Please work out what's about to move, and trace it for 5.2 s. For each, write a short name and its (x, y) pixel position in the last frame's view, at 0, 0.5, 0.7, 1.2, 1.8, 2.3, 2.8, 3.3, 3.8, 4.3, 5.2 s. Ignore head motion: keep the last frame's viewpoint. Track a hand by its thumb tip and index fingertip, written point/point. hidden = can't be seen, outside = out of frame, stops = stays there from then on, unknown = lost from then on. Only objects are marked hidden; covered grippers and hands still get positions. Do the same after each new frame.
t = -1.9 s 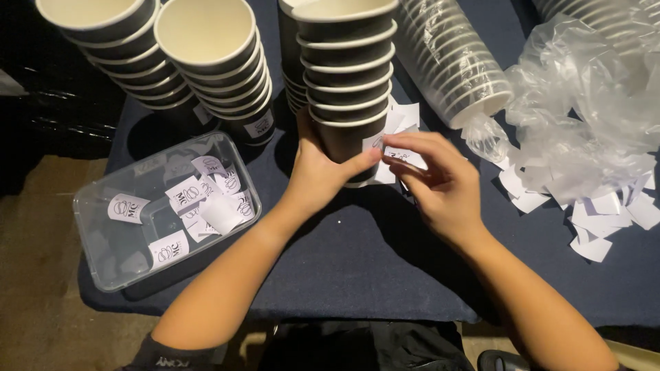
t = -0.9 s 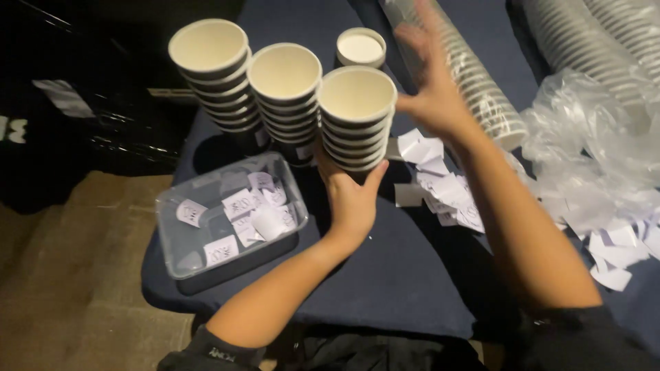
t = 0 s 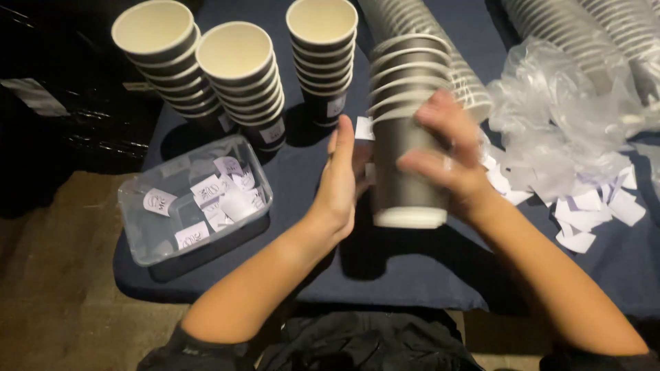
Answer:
stack of black paper cups: (410, 129) (343, 112) (340, 110) (345, 105) (345, 105) (345, 105) (345, 105) (345, 105) (345, 105) (345, 105) (348, 114)
black paper cup: (410, 175) hidden hidden hidden hidden hidden hidden hidden hidden hidden (352, 164)
white MC logo sticker: hidden hidden hidden (416, 161) (407, 179) (391, 169) (389, 171) (395, 169) (384, 161) (401, 209) (410, 184)
left hand: (339, 125)/(349, 121) (367, 147)/(310, 93) (365, 147)/(295, 99) (381, 184)/(388, 179) (389, 182)/(395, 180) (375, 188)/(397, 180) (381, 188)/(398, 184) (410, 203)/(397, 181) (378, 171)/(375, 167) (396, 205)/(395, 206) (376, 166)/(352, 130)
right hand: (404, 164)/(407, 158) (406, 195)/(412, 174) (412, 182)/(406, 183) (433, 170)/(425, 172) (408, 178)/(408, 168) (404, 199)/(403, 194) (404, 203)/(404, 197) (401, 199)/(401, 194) (432, 153)/(427, 148) (393, 194)/(388, 204) (421, 178)/(430, 175)

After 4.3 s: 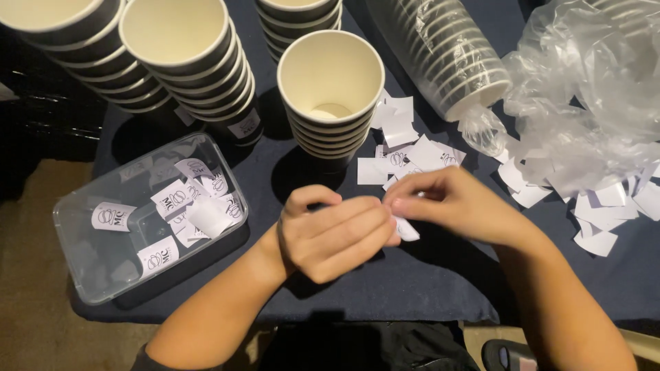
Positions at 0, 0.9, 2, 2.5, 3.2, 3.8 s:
stack of black paper cups: (330, 105) (336, 103) (385, 125) (388, 124) (389, 130) (391, 141)
black paper cup: hidden (342, 167) (384, 190) (388, 182) (389, 187) (396, 196)
white MC logo sticker: (403, 227) (413, 192) (414, 237) (414, 204) (407, 192) (406, 199)
left hand: (399, 232)/(397, 230) (371, 167)/(341, 122) (356, 188)/(379, 148) (367, 169)/(378, 129) (376, 176)/(378, 133) (381, 183)/(385, 141)
right hand: (392, 203)/(386, 213) (426, 185)/(436, 181) (439, 216)/(447, 211) (429, 190)/(468, 153) (426, 184)/(482, 162) (452, 163)/(456, 151)

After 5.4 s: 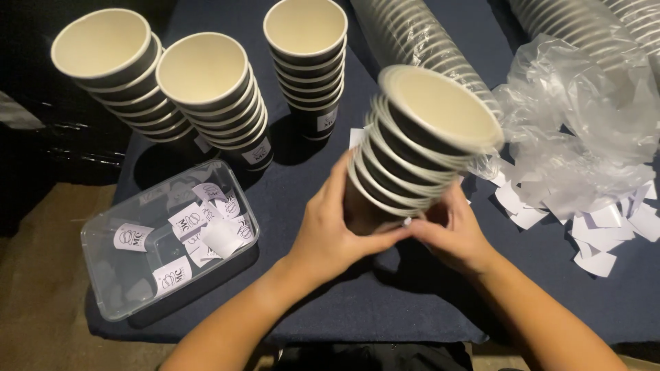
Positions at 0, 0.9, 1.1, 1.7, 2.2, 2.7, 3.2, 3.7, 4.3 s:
stack of black paper cups: (412, 155) (581, 155) (452, 188) (412, 194) (386, 153) (363, 143) (331, 138) (317, 129) (319, 128)
black paper cup: (376, 208) (388, 200) (290, 234) (420, 186) (395, 95) (353, 85) (310, 96) (316, 109) (318, 111)
black paper cup: hidden (503, 155) (487, 162) (432, 188) (374, 215) (378, 212) (355, 191) hidden hidden
left hand: (400, 236)/(359, 153) (397, 267)/(386, 177) (372, 288)/(357, 187) (387, 297)/(340, 157) (379, 206)/(367, 154) (382, 239)/(353, 151) (372, 203)/(341, 153) (349, 178)/(267, 131) (372, 219)/(376, 211)
right hand: (408, 232)/(420, 163) (527, 203)/(516, 181) (443, 190)/(458, 153) (396, 241)/(397, 211) (387, 213)/(400, 142) (415, 181)/(394, 144) (422, 181)/(424, 167) (447, 168)/(438, 159) (414, 207)/(402, 199)

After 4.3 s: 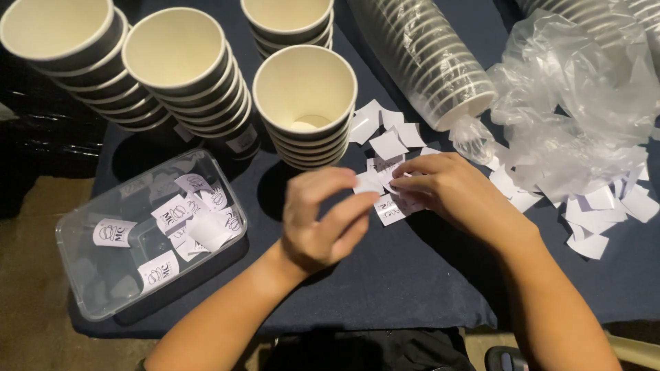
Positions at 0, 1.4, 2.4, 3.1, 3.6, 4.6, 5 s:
left hand: (368, 206)/(373, 198) (373, 194)/(381, 195) (371, 192)/(385, 196) (370, 189)/(387, 190) (376, 190)/(388, 188) (369, 190)/(382, 189) (371, 191)/(385, 191)
right hand: (412, 192)/(399, 184) (388, 197)/(386, 193) (389, 196)/(388, 190) (386, 190)/(384, 186) (390, 188)/(390, 185) (386, 190)/(386, 183) (386, 193)/(387, 185)

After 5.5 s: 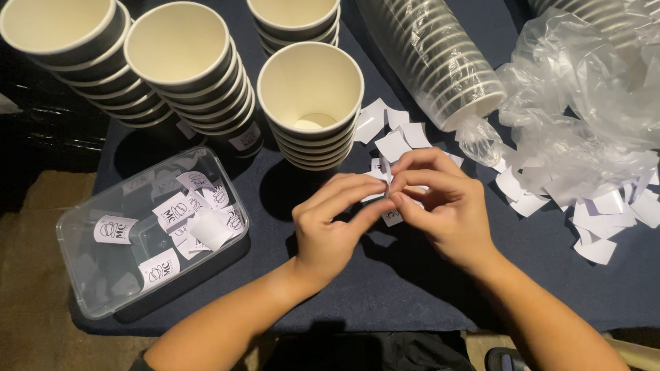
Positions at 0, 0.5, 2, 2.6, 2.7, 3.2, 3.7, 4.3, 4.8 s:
stack of black paper cups: (310, 109) (310, 109) (331, 122) (369, 142) (369, 144) (366, 144) (366, 150) (356, 146) (428, 182)
black paper cup: (310, 90) (310, 90) (306, 61) (368, 67) (369, 70) (364, 75) (359, 83) (345, 58) (453, 160)
black paper cup: hidden hidden (366, 185) (370, 202) (371, 205) (370, 207) (378, 216) (369, 213) (380, 234)
white MC logo sticker: (384, 175) (377, 183) (384, 200) (392, 217) (392, 214) (387, 212) (392, 220) (371, 214) (390, 252)
white sticker backing paper: (388, 173) (413, 140) hidden hidden hidden hidden hidden hidden hidden
left hand: (394, 201)/(388, 188) (361, 194)/(364, 192) (333, 178)/(334, 136) (352, 178)/(350, 141) (356, 182)/(350, 141) (359, 188)/(349, 147) (355, 200)/(351, 160) (368, 205)/(364, 155) (412, 257)/(379, 140)
right hand: (392, 194)/(393, 189) (436, 150)/(427, 149) (404, 201)/(406, 206) (399, 213)/(408, 202) (399, 210)/(408, 197) (392, 210)/(402, 201) (377, 218)/(440, 159) (379, 227)/(414, 137) (395, 245)/(403, 180)

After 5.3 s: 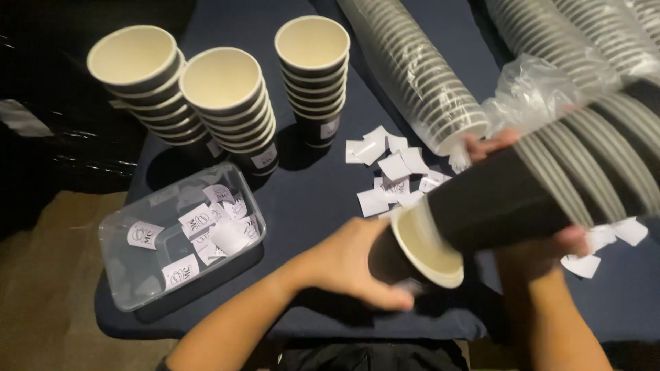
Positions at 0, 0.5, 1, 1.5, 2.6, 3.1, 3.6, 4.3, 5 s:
stack of black paper cups: (552, 175) (403, 198) (430, 144) (337, 137) (370, 149) (362, 147) (372, 133) (350, 135) (344, 133)
black paper cup: (641, 118) (408, 177) hidden hidden hidden hidden hidden hidden hidden
black paper cup: (415, 253) (320, 125) (466, 106) (339, 114) (375, 123) (367, 130) (382, 91) (352, 117) (345, 118)
white MC logo sticker: (410, 288) (364, 180) hidden hidden hidden hidden hidden hidden hidden
left hand: (404, 295)/(412, 223) (359, 203)/(306, 132) (416, 235)/(361, 133) (369, 187)/(317, 138) (384, 208)/(352, 156) (374, 197)/(332, 140) (372, 204)/(330, 144) (371, 196)/(317, 133) (378, 223)/(389, 216)
right hand: (524, 222)/(500, 136) (388, 247)/(403, 154) (403, 204)/(411, 172) (435, 189)/(434, 176) (398, 197)/(390, 201) (393, 199)/(387, 204) (397, 196)/(390, 200) (396, 199)/(401, 165) (411, 189)/(405, 182)

